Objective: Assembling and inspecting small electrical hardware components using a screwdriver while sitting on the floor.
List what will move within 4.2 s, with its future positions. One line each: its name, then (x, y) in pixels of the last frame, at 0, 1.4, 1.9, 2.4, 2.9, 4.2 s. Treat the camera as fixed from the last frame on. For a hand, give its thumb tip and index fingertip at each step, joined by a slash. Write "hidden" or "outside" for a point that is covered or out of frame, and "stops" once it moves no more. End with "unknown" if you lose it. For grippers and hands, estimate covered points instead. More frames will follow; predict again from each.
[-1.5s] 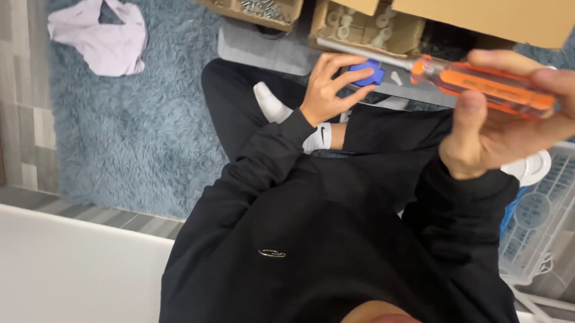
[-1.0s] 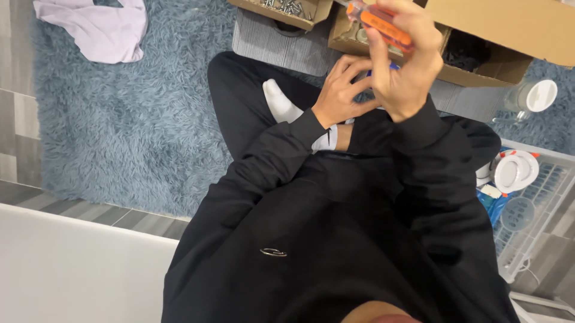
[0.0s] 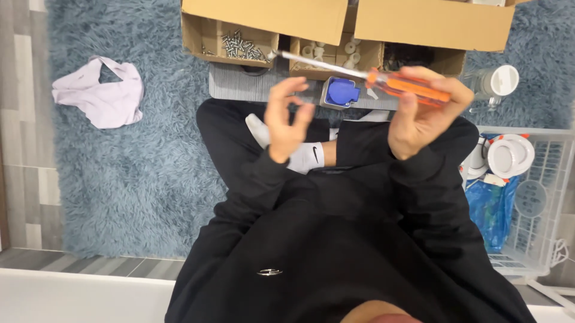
orange-handled screwdriver: (377, 79) (401, 120) (396, 122) (397, 126) (401, 124) (289, 94)
blue-capped electrical socket box: (341, 92) (341, 92) (341, 92) (341, 92) (341, 92) (327, 101)
small silver screw: (272, 55) (315, 100) (311, 111) (315, 112) (316, 127) (329, 115)
left hand: (311, 108)/(300, 80) (260, 40)/(264, 37) (311, 106)/(314, 103) (309, 112)/(313, 107) (316, 130)/(321, 122) (298, 101)/(264, 76)
right hand: (406, 91)/(438, 85) (430, 129)/(450, 121) (434, 129)/(448, 121) (433, 132)/(450, 125) (423, 126)/(456, 105) (321, 117)/(336, 95)

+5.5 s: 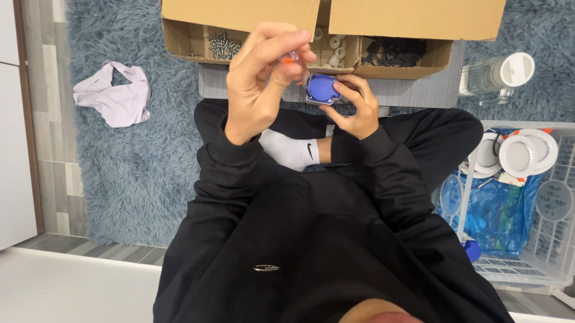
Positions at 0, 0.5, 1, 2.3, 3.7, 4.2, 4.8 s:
orange-handled screwdriver: (293, 65) (298, 68) (302, 75) (303, 63) (309, 72) stops
left hand: (303, 64)/(307, 38) (305, 67)/(313, 42) (307, 69)/(320, 50) (323, 73)/(316, 43) (335, 88)/(323, 46) (333, 82)/(320, 47) (329, 80)/(322, 48)

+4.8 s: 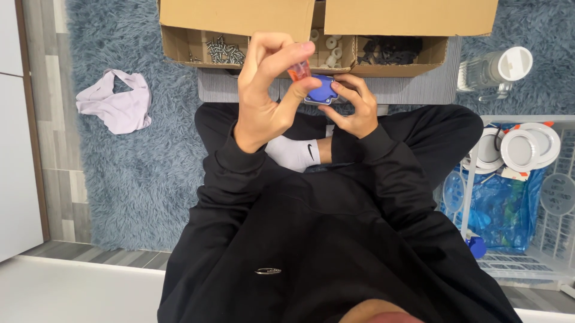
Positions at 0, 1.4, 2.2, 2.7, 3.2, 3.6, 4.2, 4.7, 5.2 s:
orange-handled screwdriver: (299, 72) (300, 74) (302, 73) (305, 70) (300, 71) (302, 82) (284, 85) (161, 92) (174, 76)
blue-capped electrical socket box: (322, 90) (321, 89) (320, 89) (322, 89) (322, 88) (322, 89) (322, 90) (307, 97) (305, 99)
left hand: (322, 80)/(312, 48) (317, 84)/(310, 50) (305, 74)/(308, 44) (309, 72)/(315, 44) (301, 72)/(303, 45) (311, 88)/(305, 56) (305, 94)/(302, 70) (179, 81)/(101, 112) (192, 70)/(140, 84)

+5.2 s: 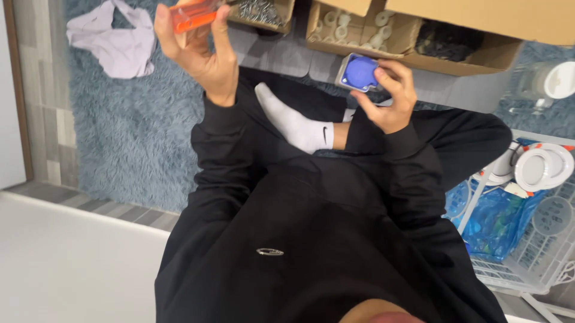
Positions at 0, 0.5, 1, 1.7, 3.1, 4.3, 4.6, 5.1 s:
orange-handled screwdriver: (202, 13) (193, 13) (199, 93) (238, 105) (176, 103) (255, 99) (261, 94) (208, 94)
blue-capped electrical socket box: (359, 73) (374, 67) (391, 68) stops
small silver screw: (344, 81) (348, 75) (355, 72) hidden hidden hidden hidden hidden
small silver screw: hidden outside (325, 71) (342, 97) (292, 71) (358, 98) (357, 100) (320, 90)
left hand: (223, 10)/(163, 16) (205, 9)/(135, 31) (200, 97)/(88, 104) (243, 112)/(141, 107) (168, 106)/(85, 119) (256, 100)/(160, 94) (263, 94)/(165, 81) (197, 90)/(98, 87)
right hand: (352, 91)/(376, 70) (355, 93)/(386, 59) (350, 121)/(358, 84) (343, 98)/(341, 89) (327, 80)/(330, 73) (362, 97)/(359, 90) (357, 103)/(357, 96) (319, 247)/(303, 242)

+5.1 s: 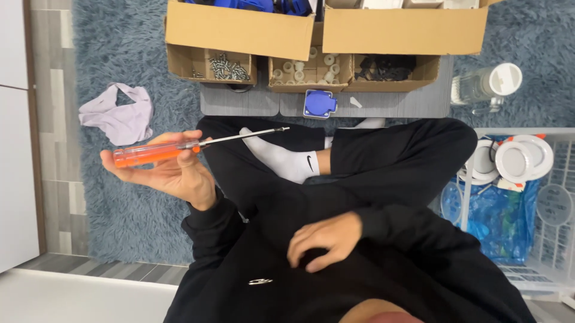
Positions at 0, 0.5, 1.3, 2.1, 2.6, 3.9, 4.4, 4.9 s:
orange-handled screwdriver: (193, 146) (207, 146) (205, 141) (216, 118) (226, 103) (292, 68) (294, 66) (300, 69)
small silver screw: (285, 128) (295, 133) (288, 126) (284, 105) (284, 104) (308, 100) stops
left hand: (183, 145)/(105, 155) (201, 145)/(122, 151) (203, 142)/(125, 148) (221, 115)/(143, 120) (235, 101)/(159, 91) (312, 69)/(300, 48) (304, 64)/(297, 34) (307, 67)/(303, 36)
right hand: (313, 269)/(297, 267) (313, 267)/(311, 271) (321, 263)/(325, 277) (295, 114)/(300, 108) (305, 113)/(314, 117) (311, 117)/(319, 122) stops

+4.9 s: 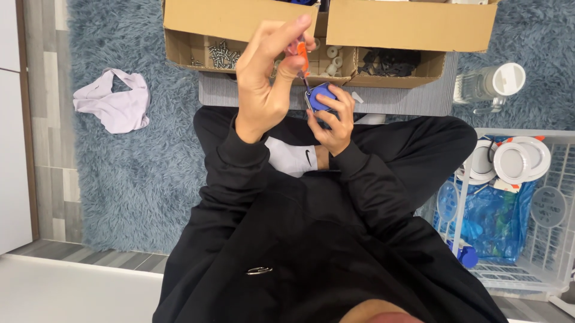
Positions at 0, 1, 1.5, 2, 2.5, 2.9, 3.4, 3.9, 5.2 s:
left hand: (309, 56)/(307, 22) (317, 59)/(313, 25) (321, 61)/(312, 29) (323, 66)/(309, 27) (326, 68)/(312, 32) (305, 59)/(313, 28) (303, 57)/(309, 27) (311, 61)/(317, 28) (320, 63)/(307, 27)

